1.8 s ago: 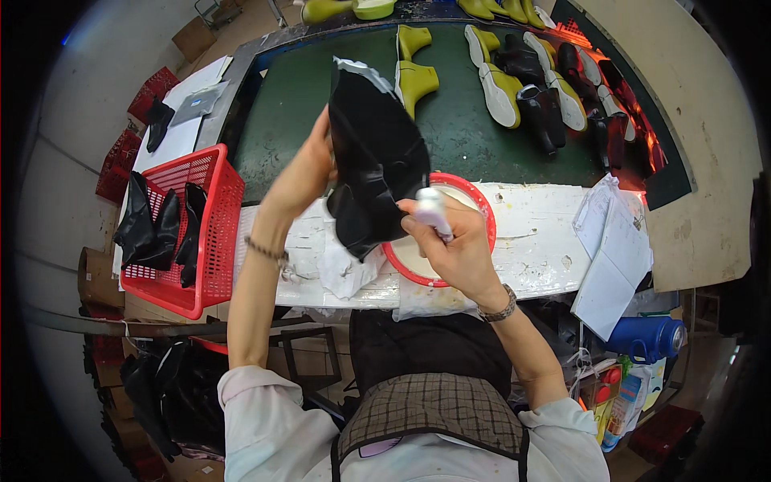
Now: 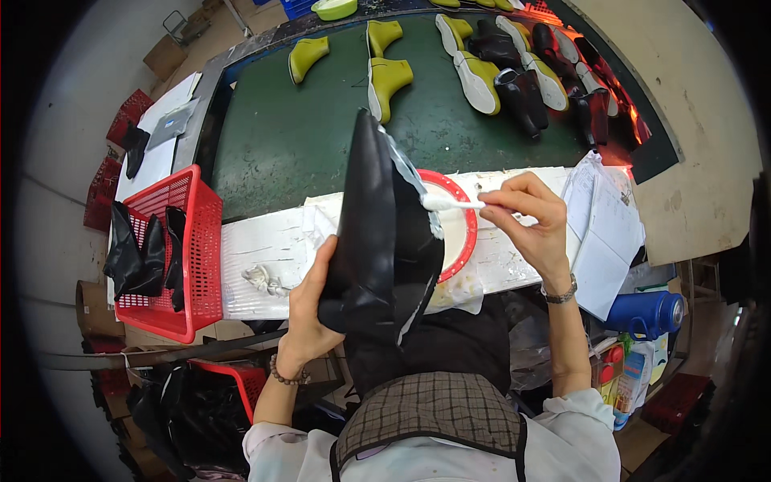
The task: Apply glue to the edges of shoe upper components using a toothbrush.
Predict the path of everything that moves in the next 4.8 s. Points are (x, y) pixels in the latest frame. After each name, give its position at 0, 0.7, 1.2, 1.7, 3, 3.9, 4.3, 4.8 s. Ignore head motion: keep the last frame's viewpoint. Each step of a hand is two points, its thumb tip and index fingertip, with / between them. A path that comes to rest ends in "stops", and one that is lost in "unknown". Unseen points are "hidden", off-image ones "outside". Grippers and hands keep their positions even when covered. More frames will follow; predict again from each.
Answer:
white toothbrush: (464, 205) (450, 263) (474, 226) (470, 222) (464, 161) (485, 172) (458, 168) (517, 194)
black leather boot upper: (383, 235) (341, 173) (319, 234) (327, 252) (362, 217) (350, 192) (344, 173) (296, 146)
left hand: (367, 307)/(331, 237) (360, 243)/(287, 201) (302, 300)/(293, 276) (271, 335)/(304, 283) (355, 284)/(322, 234) (340, 258)/(336, 219) (355, 248)/(354, 222) (304, 180)/(324, 148)
right hand: (484, 212)/(485, 195) (469, 267)/(467, 251) (486, 227)/(492, 223) (487, 224)/(487, 211) (482, 177)/(478, 161) (434, 231)/(461, 162) (379, 207)/(438, 142) (491, 241)/(527, 183)

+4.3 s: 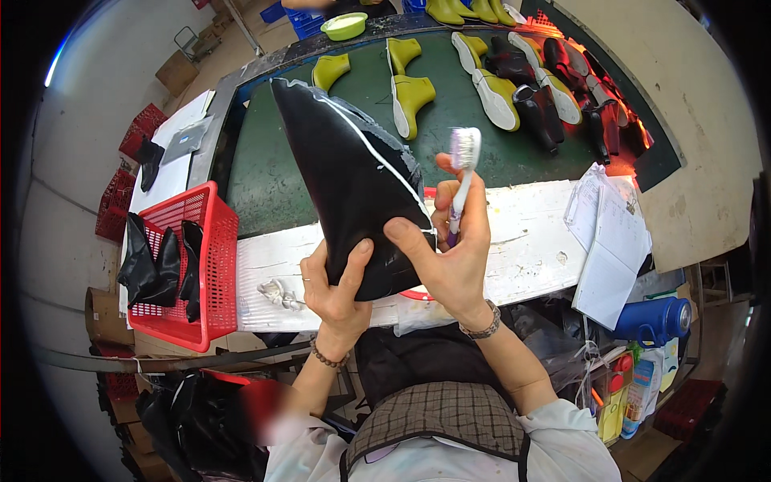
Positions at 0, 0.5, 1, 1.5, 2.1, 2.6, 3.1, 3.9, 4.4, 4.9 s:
white toothbrush: (461, 187) (523, 209) (537, 176) (543, 179) (533, 185) (532, 195) (546, 205) (517, 253) (499, 224) (504, 248)
black leather boot upper: (355, 193) (311, 167) (399, 91) (449, 70) stops
black leather boot upper: (137, 261) (137, 261) (137, 261) (137, 261) (137, 261) (137, 261) (142, 252) (141, 173) (304, 256) (308, 251)
black leather boot upper: (190, 269) (190, 269) (190, 269) (190, 269) (198, 269) (171, 248) (193, 269) stops
left hand: (366, 264)/(366, 239) (318, 200)/(337, 169) (393, 99)/(401, 94) (443, 93)/(421, 61) (205, 247)/(183, 246) (173, 231)/(163, 235) (153, 286)/(128, 283) (132, 216)/(124, 201) (277, 304)/(267, 281) (319, 241)/(285, 210)
right hand: (389, 225)/(443, 163) (498, 255)/(533, 198) (513, 207)/(542, 174) (532, 194)/(547, 179) (532, 201)/(543, 181) (529, 214)/(538, 186) (547, 212)/(557, 190) (524, 257)/(527, 241) (497, 229)/(502, 208) (504, 251)/(501, 231)

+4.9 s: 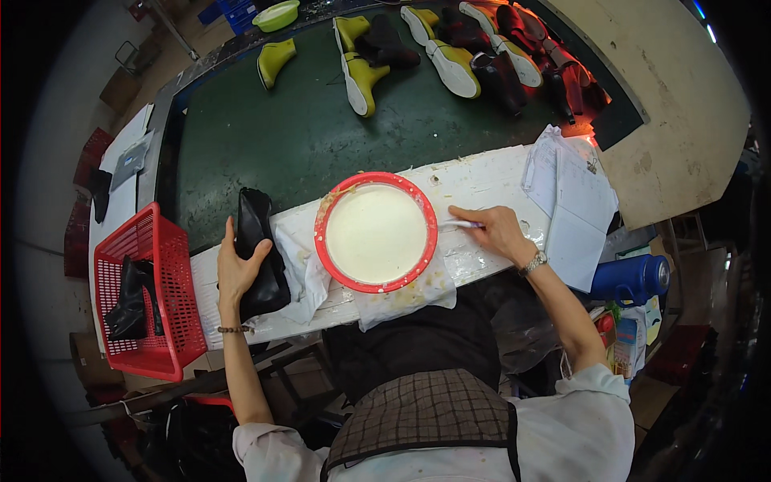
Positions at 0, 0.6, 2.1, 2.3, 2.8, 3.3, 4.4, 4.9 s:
white toothbrush: (460, 223) (435, 216) (422, 213) (432, 215) (442, 221) (396, 218) (411, 228) (390, 280)
black leather boot upper: (259, 255) (238, 268) (267, 268) (270, 260) (261, 248) (303, 245) (304, 220) (269, 194)
left hand: (268, 244)/(230, 217) (237, 254)/(217, 228) (276, 255)/(253, 224) (291, 292)/(237, 228) (256, 303)/(247, 255) (289, 313)/(274, 281) (320, 297)/(270, 288) (298, 253)/(256, 256)
right hand: (461, 226)/(455, 206) (447, 219)/(445, 209) (440, 213)/(437, 204) (450, 220)/(448, 214) (456, 226)/(456, 219) (418, 228)/(414, 212) (425, 243)/(422, 226) (413, 280)/(408, 262)

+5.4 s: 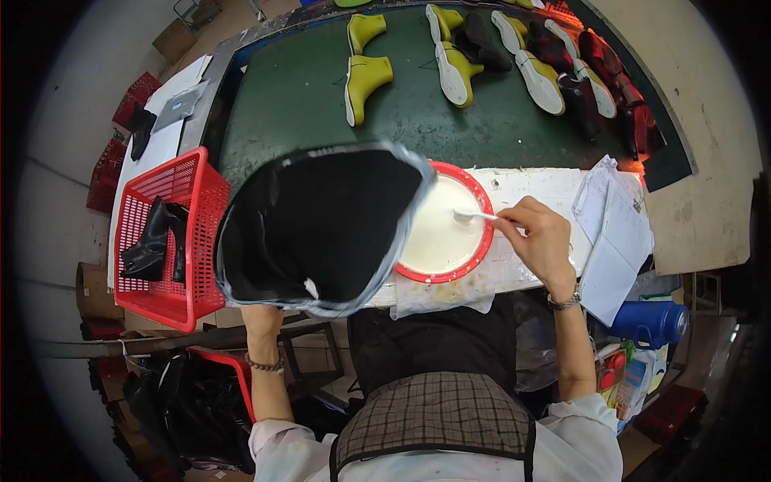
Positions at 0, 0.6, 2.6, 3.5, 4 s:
white toothbrush: (485, 217) (468, 208) (542, 147) (499, 211) (499, 215)
black leather boot upper: (319, 229) (355, 278) (473, 85) (519, 99) (519, 99)
black leather boot upper: (179, 241) (179, 241) (179, 241) (157, 218) (328, 260)
left hand: (263, 283)/(249, 258) (280, 286)/(290, 282) (476, 119)/(474, 113) (152, 220)/(137, 218) (318, 257)/(307, 247)
right hand: (501, 220)/(501, 214) (486, 214)/(485, 200) (538, 162)/(528, 161) (510, 220)/(508, 206) (510, 230)/(509, 223)

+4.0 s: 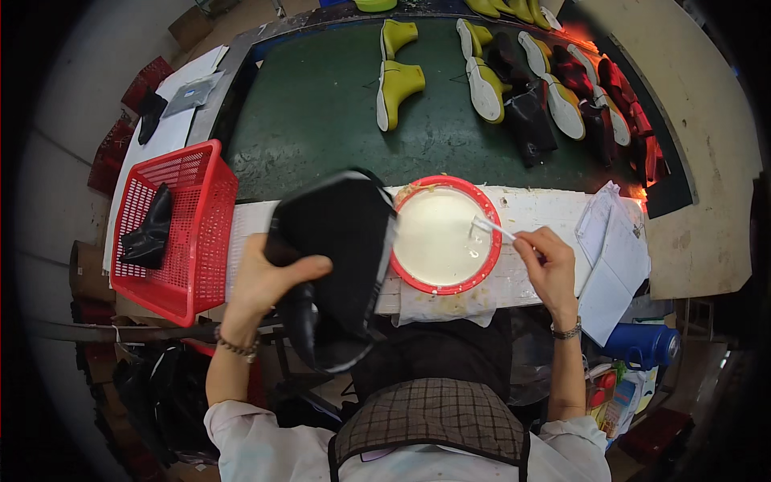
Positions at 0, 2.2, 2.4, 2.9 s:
white toothbrush: (504, 231) (483, 238) (480, 237) (492, 198)
black leather boot upper: (335, 265) (382, 196) (402, 198) (406, 210)
left hand: (327, 261)/(315, 251) (364, 273)/(355, 217) (387, 287)/(376, 233) (385, 305)/(381, 252)
right hand: (514, 246)/(513, 239) (505, 249)/(505, 235) (501, 249)/(501, 233) (515, 211)/(516, 195)

